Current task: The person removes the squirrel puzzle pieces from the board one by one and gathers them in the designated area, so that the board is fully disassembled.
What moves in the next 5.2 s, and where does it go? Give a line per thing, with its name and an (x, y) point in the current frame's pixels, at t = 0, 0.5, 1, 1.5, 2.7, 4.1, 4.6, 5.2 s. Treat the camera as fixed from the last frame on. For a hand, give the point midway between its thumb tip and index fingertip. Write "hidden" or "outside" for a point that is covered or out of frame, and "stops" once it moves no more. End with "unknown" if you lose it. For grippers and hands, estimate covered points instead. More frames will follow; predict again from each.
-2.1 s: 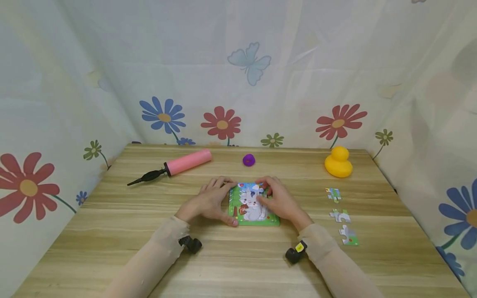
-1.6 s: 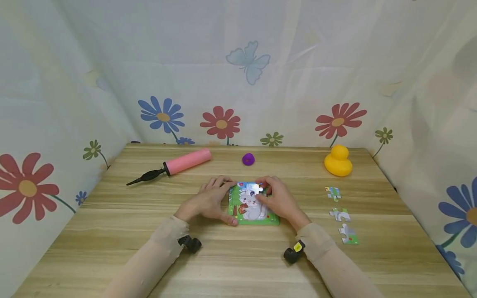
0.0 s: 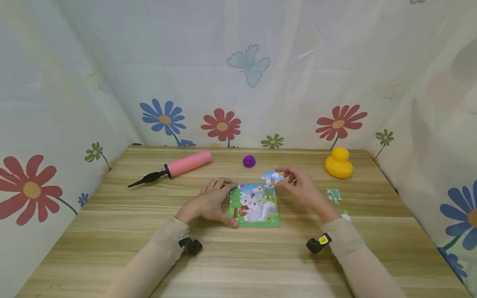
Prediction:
blue sky puzzle piece: (272, 177) (300, 173) (309, 181) (308, 191) (308, 193) hidden (309, 193) (309, 193)
right hand: (271, 177) (297, 174) (307, 182) (305, 189) (304, 191) (279, 172) (262, 182) (251, 194)

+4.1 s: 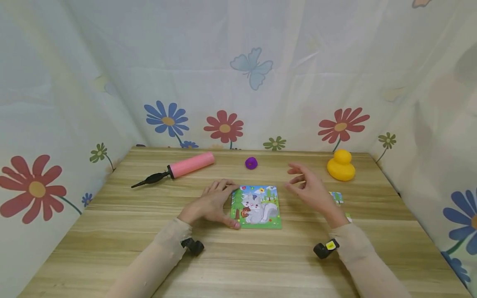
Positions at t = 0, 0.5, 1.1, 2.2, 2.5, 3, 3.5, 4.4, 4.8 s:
right hand: (281, 173) (264, 183) (253, 195) (249, 205) (250, 205) (250, 204) (251, 200) stops

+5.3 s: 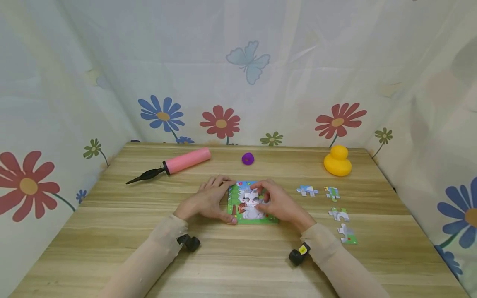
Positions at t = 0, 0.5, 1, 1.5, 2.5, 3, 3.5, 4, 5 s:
squirrel face puzzle piece: (251, 198) (252, 197) (259, 189) (279, 179) (313, 194) (312, 208) (312, 210) stops
right hand: (249, 196) (250, 193) (256, 185) (273, 177) (306, 191) (306, 203) stops

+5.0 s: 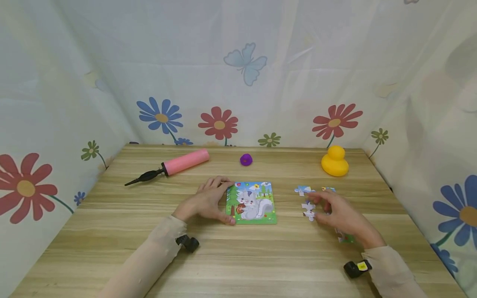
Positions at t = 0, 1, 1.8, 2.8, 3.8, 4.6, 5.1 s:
right hand: (303, 203) (273, 186) (250, 201) (246, 211) stops

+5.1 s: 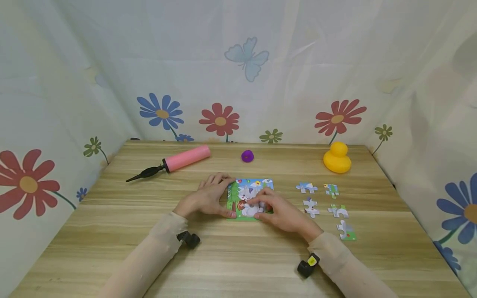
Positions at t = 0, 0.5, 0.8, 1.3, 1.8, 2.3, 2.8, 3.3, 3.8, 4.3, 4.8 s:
squirrel body puzzle piece: (251, 209) (251, 210) (251, 209) (252, 209) (252, 209) (252, 208) (256, 202) (286, 177) (312, 181) (318, 204) (318, 223)
right hand: (246, 208) (246, 208) (247, 208) (247, 209) (247, 208) (247, 207) (251, 200) (280, 178) (304, 182) (311, 203) (310, 221)

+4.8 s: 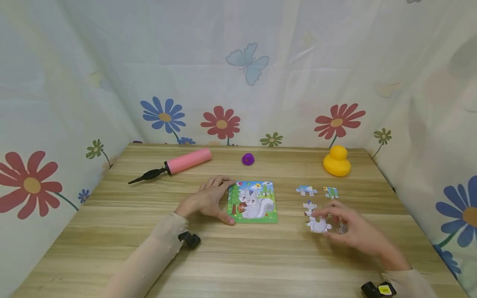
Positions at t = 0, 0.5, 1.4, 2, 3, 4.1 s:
right hand: (310, 223) (308, 229) (308, 231) (305, 216) (267, 180) (239, 183)

